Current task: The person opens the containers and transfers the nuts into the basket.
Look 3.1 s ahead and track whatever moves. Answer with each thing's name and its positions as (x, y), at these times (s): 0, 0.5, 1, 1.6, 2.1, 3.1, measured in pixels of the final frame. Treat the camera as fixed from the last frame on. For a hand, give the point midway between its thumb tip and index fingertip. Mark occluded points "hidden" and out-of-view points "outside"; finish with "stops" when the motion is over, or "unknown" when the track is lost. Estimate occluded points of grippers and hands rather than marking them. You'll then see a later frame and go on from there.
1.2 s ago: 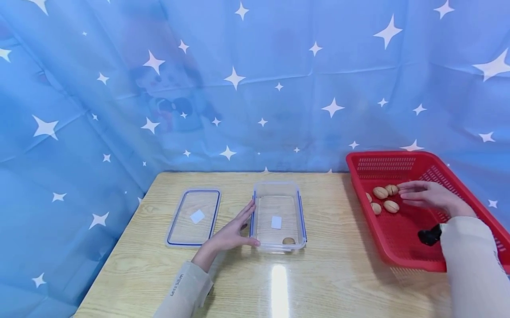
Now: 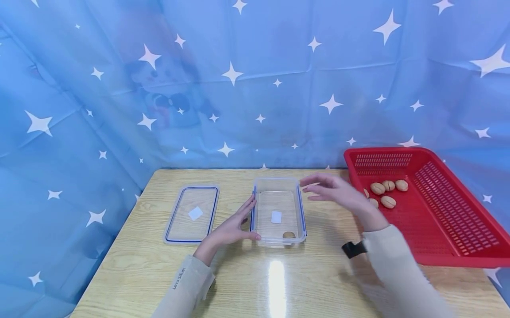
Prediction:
tan walnut: (288, 236) hidden hidden (263, 228) (264, 222) hidden
right hand: (311, 187) (274, 223) (271, 234) (268, 228) (268, 222) unknown

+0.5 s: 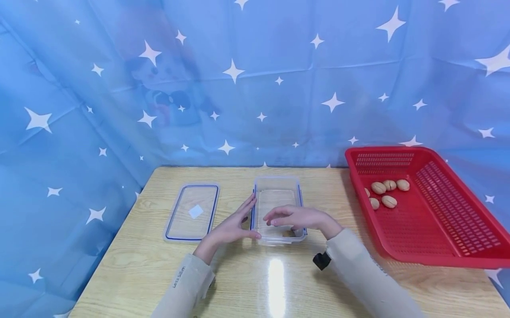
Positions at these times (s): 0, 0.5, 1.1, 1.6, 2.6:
right hand: (275, 222) (271, 233) (268, 227) (269, 221) unknown

